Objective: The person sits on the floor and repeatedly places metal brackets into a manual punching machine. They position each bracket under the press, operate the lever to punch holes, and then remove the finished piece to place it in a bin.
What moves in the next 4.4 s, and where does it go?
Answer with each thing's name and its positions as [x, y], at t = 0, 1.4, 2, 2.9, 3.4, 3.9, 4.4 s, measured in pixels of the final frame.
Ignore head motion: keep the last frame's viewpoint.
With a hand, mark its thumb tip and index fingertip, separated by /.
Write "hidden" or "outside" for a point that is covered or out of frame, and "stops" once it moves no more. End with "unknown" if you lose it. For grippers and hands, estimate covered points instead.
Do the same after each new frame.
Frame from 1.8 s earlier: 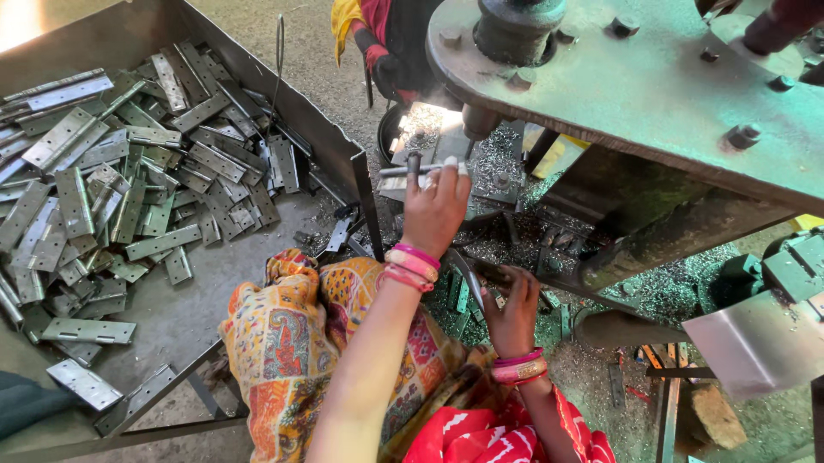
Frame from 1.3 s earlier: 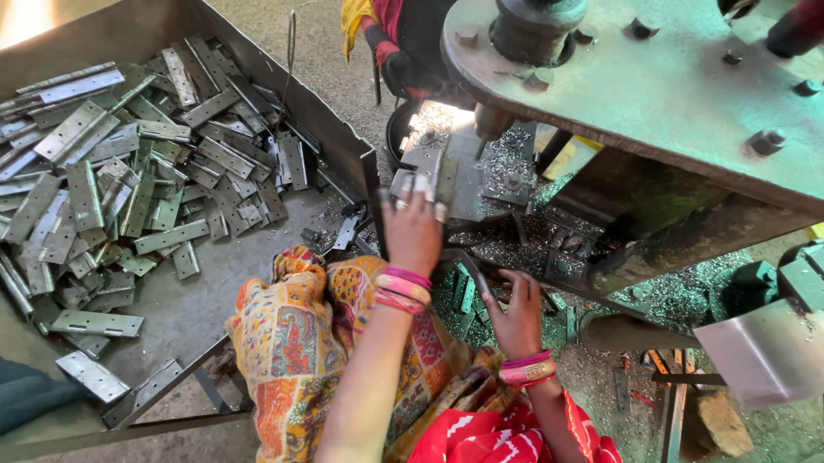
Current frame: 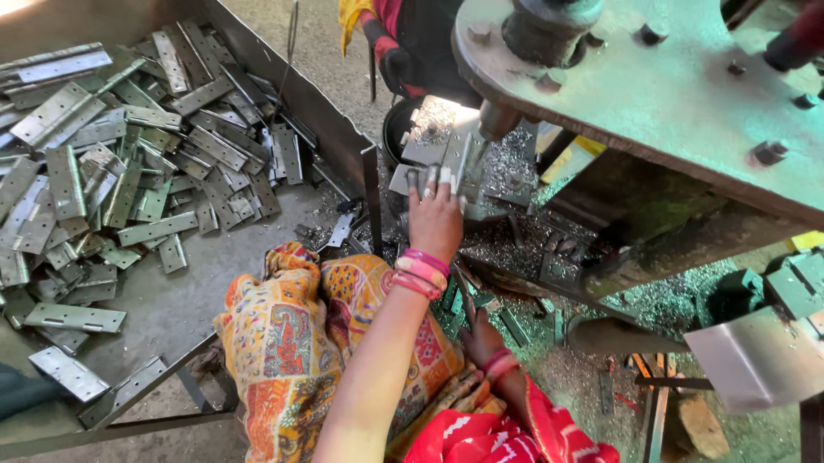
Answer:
metal machine lever: [466, 298] [472, 274] [487, 283] [528, 306] [519, 304] [482, 275] [481, 281]
steel hinge bracket: [455, 159] [459, 132] hidden hidden hidden hidden hidden
steel hinge bracket: hidden hidden hidden hidden [233, 171] [254, 221] [419, 171]
left hand: [459, 202]/[453, 197] [453, 170]/[452, 171] [450, 174]/[446, 176] [285, 170]/[258, 147] [262, 182]/[261, 179] [244, 234]/[241, 215] [432, 217]/[440, 195]
right hand: [459, 324]/[477, 312] [464, 310]/[485, 302] [488, 307]/[499, 309] [546, 311]/[557, 307] [540, 316]/[549, 308] [494, 293]/[500, 280] [480, 297]/[491, 281]

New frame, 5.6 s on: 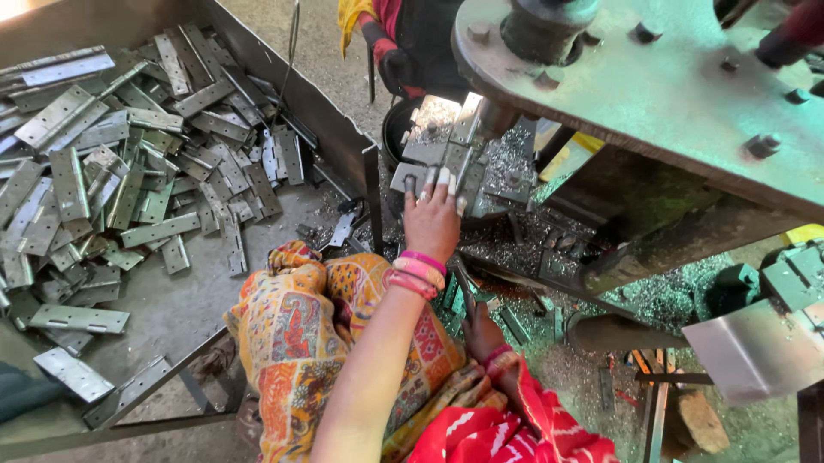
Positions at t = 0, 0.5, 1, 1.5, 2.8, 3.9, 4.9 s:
metal machine lever: [465, 293] [465, 294] [470, 291] [472, 286] [468, 298] [478, 277] [463, 296]
steel hinge bracket: [457, 165] [461, 150] [465, 149] [462, 144] [466, 129] [448, 168] [456, 167]
left hand: [459, 204]/[449, 203] [456, 194]/[451, 189] [469, 182]/[461, 169] [462, 189]/[459, 182] [465, 169]/[459, 163] [472, 188]/[466, 182] [459, 201]/[452, 193]
right hand: [461, 319]/[472, 304] [458, 321]/[469, 301] [468, 316]/[483, 309] [473, 315]/[488, 301] [463, 316]/[477, 309] [487, 288]/[502, 274] [460, 316]/[473, 312]

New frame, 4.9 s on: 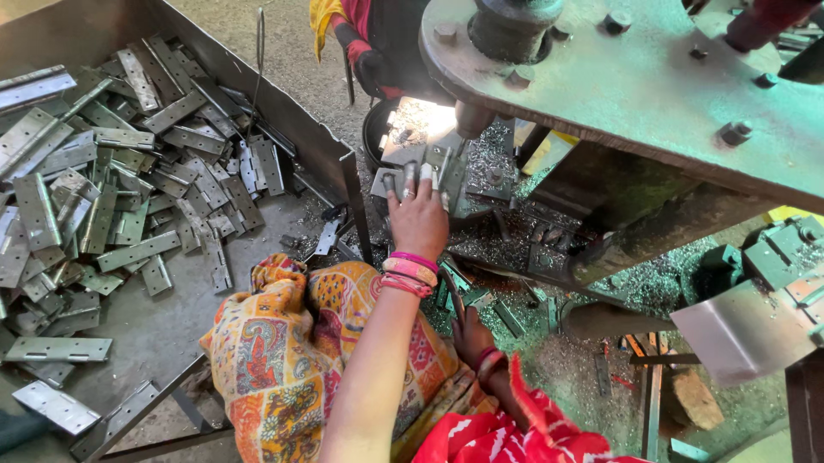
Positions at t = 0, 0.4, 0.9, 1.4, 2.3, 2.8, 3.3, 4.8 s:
metal machine lever: [455, 296] [470, 279] [466, 295] [461, 295] [473, 280] [474, 265] stops
steel hinge bracket: [438, 167] [449, 159] [445, 169] [444, 146] hidden hidden hidden hidden
left hand: [443, 201]/[435, 193] [454, 194]/[442, 187] [451, 199]/[438, 192] [452, 192]/[445, 186] [405, 237]/[389, 214] [378, 260]/[348, 232] [386, 289]/[359, 265] [406, 282]/[384, 254]
right hand: [452, 316]/[466, 311] [469, 317]/[487, 309] [465, 320]/[480, 306] [457, 320]/[472, 308] [476, 298]/[486, 282] [484, 292]/[492, 267] [489, 286]/[497, 260] [488, 295]/[497, 264]

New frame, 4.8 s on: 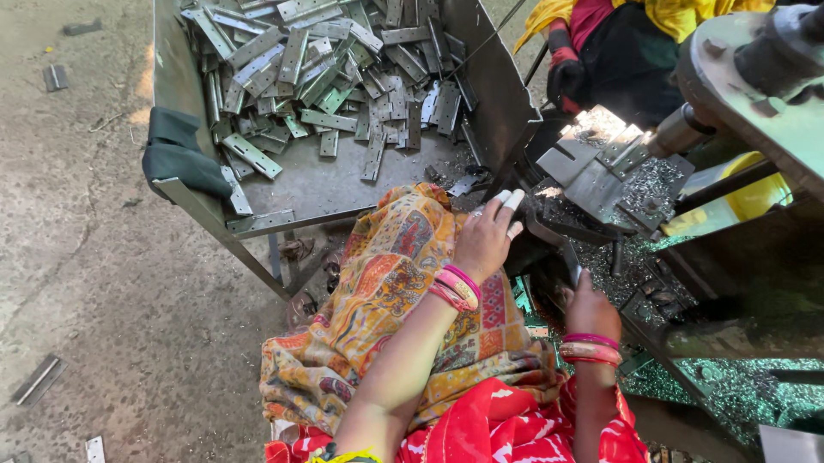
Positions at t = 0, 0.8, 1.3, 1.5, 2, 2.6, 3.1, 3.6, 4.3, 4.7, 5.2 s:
metal machine lever: [572, 262] [573, 286] [570, 284] [559, 273] [555, 263] [549, 263] [524, 295] [523, 293] [532, 287] [524, 292] [527, 299]
steel hinge bracket: [375, 154] [369, 138] [368, 150] [376, 135] [583, 167] [585, 167] [593, 161] [588, 160] [593, 149] [597, 152] [603, 143]
left hand: [520, 224]/[518, 192] [380, 168]/[365, 152] [362, 169]/[362, 160] [373, 152]/[368, 141] [564, 201]/[568, 184] [565, 200]/[565, 193] [567, 191]/[565, 173] [570, 193]/[568, 186] [574, 185]/[571, 182] [574, 188]/[574, 186] [588, 177]/[578, 176]
right hand: [565, 290]/[587, 271] [567, 304]/[590, 287] [561, 294]/[584, 281] [554, 291]/[577, 276] [545, 286]/[570, 269] [537, 289]/[559, 284] [510, 311]/[528, 311] [510, 308]/[525, 311] [521, 306]/[539, 307] [511, 307]/[526, 311] [515, 316]/[532, 312]

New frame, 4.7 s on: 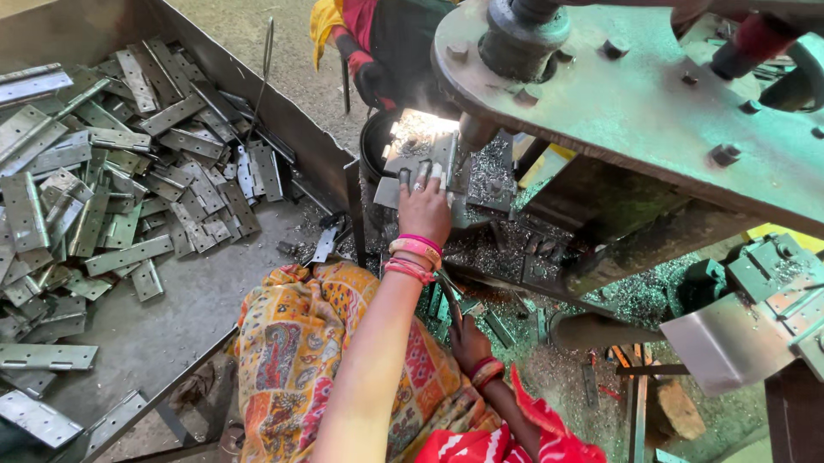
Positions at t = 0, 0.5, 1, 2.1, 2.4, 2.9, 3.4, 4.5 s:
metal machine lever: [452, 304] [457, 312] [463, 284] [464, 291] [462, 288] [461, 302] [457, 299] [454, 300]
steel hinge bracket: [443, 157] [445, 146] [447, 176] [434, 189] [438, 183] [442, 182] [445, 173] [442, 161]
left hand: [442, 200]/[440, 196] [448, 183]/[440, 183] [452, 222]/[441, 218] [427, 211]/[411, 195] [447, 225]/[437, 219] [442, 220]/[437, 214] [446, 210]/[435, 204] [448, 205]/[439, 204]
right hand: [448, 325]/[462, 321] [454, 335]/[468, 321] [475, 298]/[497, 276] [457, 319]/[476, 289] [460, 320]/[476, 300] [461, 330]/[478, 318] [457, 326]/[471, 315] [450, 329]/[462, 315]

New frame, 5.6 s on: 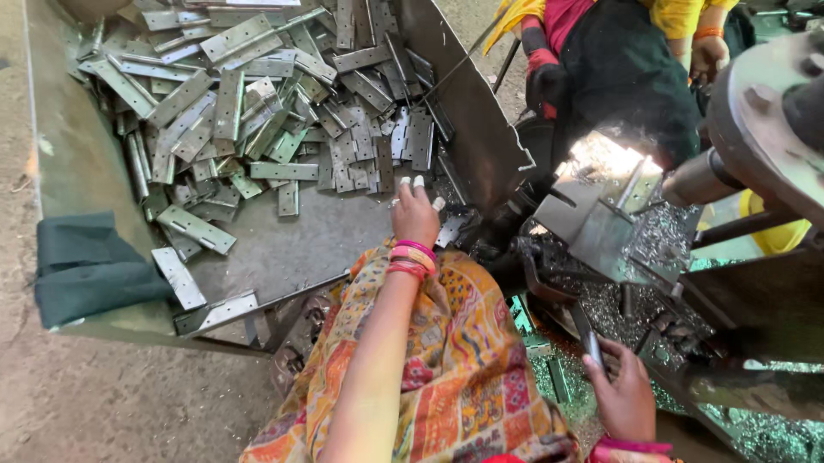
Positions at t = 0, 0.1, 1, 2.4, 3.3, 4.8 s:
metal machine lever: [586, 334] [582, 335] [586, 334] [580, 329] [566, 324] [548, 328]
steel hinge bracket: [342, 165] [342, 165] [330, 169] [333, 268] [594, 222] [608, 190]
left hand: [438, 197]/[419, 181] [434, 191]/[415, 173] [320, 218]/[312, 205] [308, 285]/[316, 264] [576, 258]/[573, 239] [588, 230]/[585, 226]
right hand: [586, 353]/[604, 338] [587, 360]/[603, 347] [588, 356]/[604, 341] [572, 348]/[593, 330] [555, 345]/[580, 324] [537, 356]/[555, 357]

